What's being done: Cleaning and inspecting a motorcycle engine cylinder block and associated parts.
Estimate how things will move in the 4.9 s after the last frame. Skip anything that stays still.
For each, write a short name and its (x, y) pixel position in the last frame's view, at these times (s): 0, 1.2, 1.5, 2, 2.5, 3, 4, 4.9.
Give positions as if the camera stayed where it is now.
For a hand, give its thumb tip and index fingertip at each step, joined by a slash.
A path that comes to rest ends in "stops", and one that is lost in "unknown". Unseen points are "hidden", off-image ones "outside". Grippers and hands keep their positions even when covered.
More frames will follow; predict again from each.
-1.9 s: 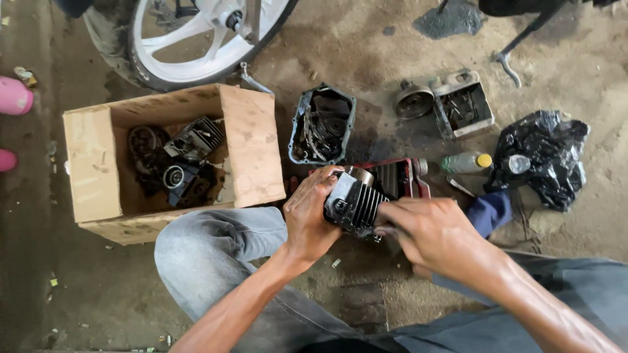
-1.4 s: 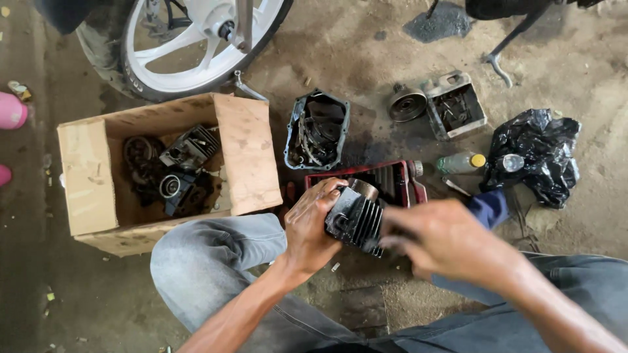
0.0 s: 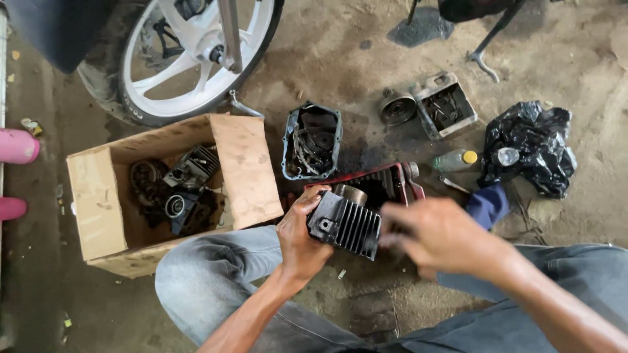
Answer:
small dark scraping tool: (397, 230) (405, 214) (403, 208) (400, 208) (399, 219) (400, 222) (399, 223) (415, 202)
right hand: (390, 234)/(392, 220) (395, 222)/(397, 214) (398, 222)/(396, 212) (393, 222)/(396, 217) (387, 227)/(392, 223) (387, 223)/(391, 218) (386, 227)/(385, 224) (396, 210)/(404, 202)

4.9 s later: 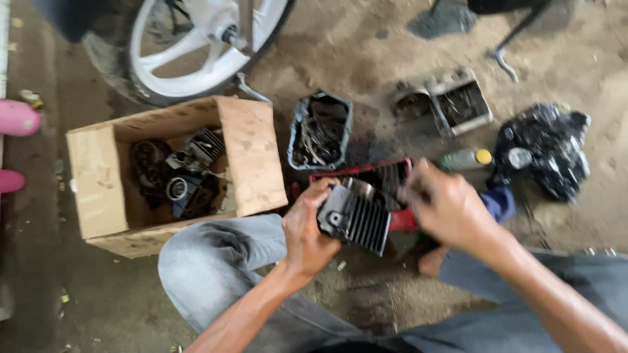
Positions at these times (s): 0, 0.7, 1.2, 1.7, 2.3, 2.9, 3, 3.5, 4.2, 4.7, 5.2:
black finned engine cylinder block: (355, 216) (360, 200) (385, 219) (374, 230) (380, 209) (379, 212) (380, 219) (380, 217) (377, 218) (386, 221) (379, 217)
small dark scraping tool: (416, 194) hidden hidden hidden (411, 205) (416, 192) (412, 200) (406, 199) (411, 209) (423, 212) (422, 221)
left hand: (333, 224)/(327, 192) (345, 203)/(314, 178) (318, 207)/(343, 178) (324, 198)/(357, 191) (332, 189)/(367, 184) (329, 191)/(369, 187) (330, 191)/(370, 187) (332, 194)/(365, 190) (330, 195)/(364, 188) (334, 202)/(363, 195) (331, 203)/(366, 192)
right hand: (397, 201)/(405, 194) (362, 217)/(381, 178) (403, 218)/(412, 187) (392, 231)/(413, 177) (395, 204)/(392, 188) (401, 197)/(399, 191) (399, 196)/(396, 190) (393, 202)/(397, 193) (395, 205)/(395, 195) (402, 203)/(406, 195) (404, 211)/(404, 201)

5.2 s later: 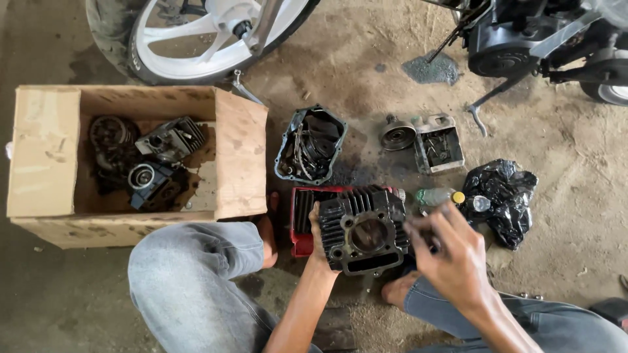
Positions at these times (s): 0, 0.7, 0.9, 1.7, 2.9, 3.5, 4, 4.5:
black finned engine cylinder block: (363, 231) (364, 233) (363, 231) (356, 227) (366, 231) (374, 242) (384, 243) (384, 246)
small dark scraping tool: (428, 238) (435, 236) (436, 240) (442, 228) (451, 228) (413, 233) (432, 212) (413, 226)
left hand: (317, 211)/(354, 206) (308, 205)/(352, 197) (309, 205)/(351, 197) (307, 200)/(350, 196) (316, 203)/(351, 204) (329, 205)/(366, 206) (337, 209)/(374, 213) (342, 212)/(378, 216)
right hand: (410, 228)/(415, 218) (413, 219)/(422, 215) (415, 223)/(424, 219) (420, 224)/(428, 217) (423, 221)/(434, 214) (396, 229)/(399, 218) (410, 216)/(411, 211) (402, 228)/(403, 220)

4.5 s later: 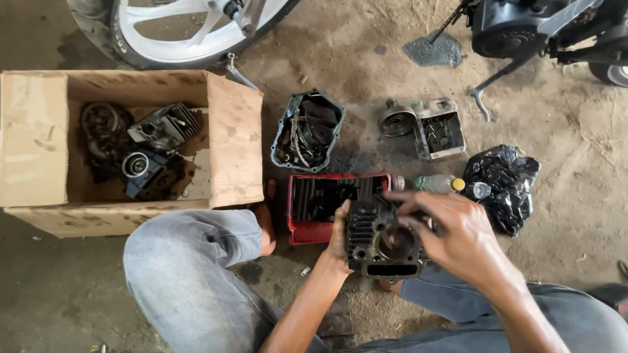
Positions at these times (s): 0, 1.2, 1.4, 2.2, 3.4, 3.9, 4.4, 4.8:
small dark scraping tool: (422, 222) (427, 222) (433, 219) (447, 216) (381, 233) (385, 232) (384, 229) (404, 237)
right hand: (410, 223)/(411, 215) (408, 220)/(412, 212) (410, 217)/(414, 210) (426, 215)/(433, 209) (377, 231)/(381, 219) (378, 227)/(383, 219) (377, 224)/(382, 215) (393, 235)/(393, 226)

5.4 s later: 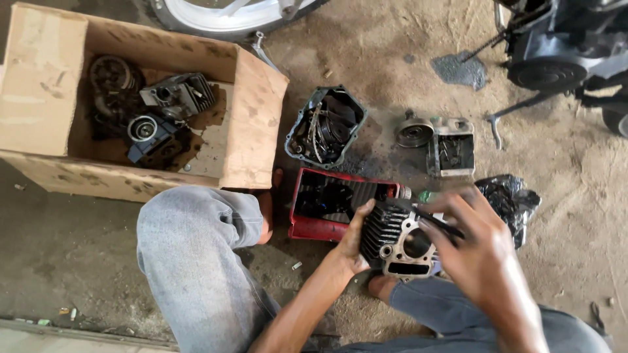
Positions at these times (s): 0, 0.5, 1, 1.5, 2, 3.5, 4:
small dark scraping tool: (442, 226) (441, 242) (416, 246) (421, 247) (433, 245) hidden hidden
left hand: (370, 200)/(404, 213) (369, 198)/(404, 211) (367, 194)/(402, 206) (364, 197)/(399, 208) (366, 194)/(404, 205) (348, 193)/(381, 201) (372, 200)/(405, 212)
right hand: (423, 225)/(432, 211) (422, 238)/(420, 223) (407, 240)/(402, 232) (400, 247)/(397, 235) (414, 246)/(412, 233) (450, 251)/(450, 241) (444, 245)/(454, 183)

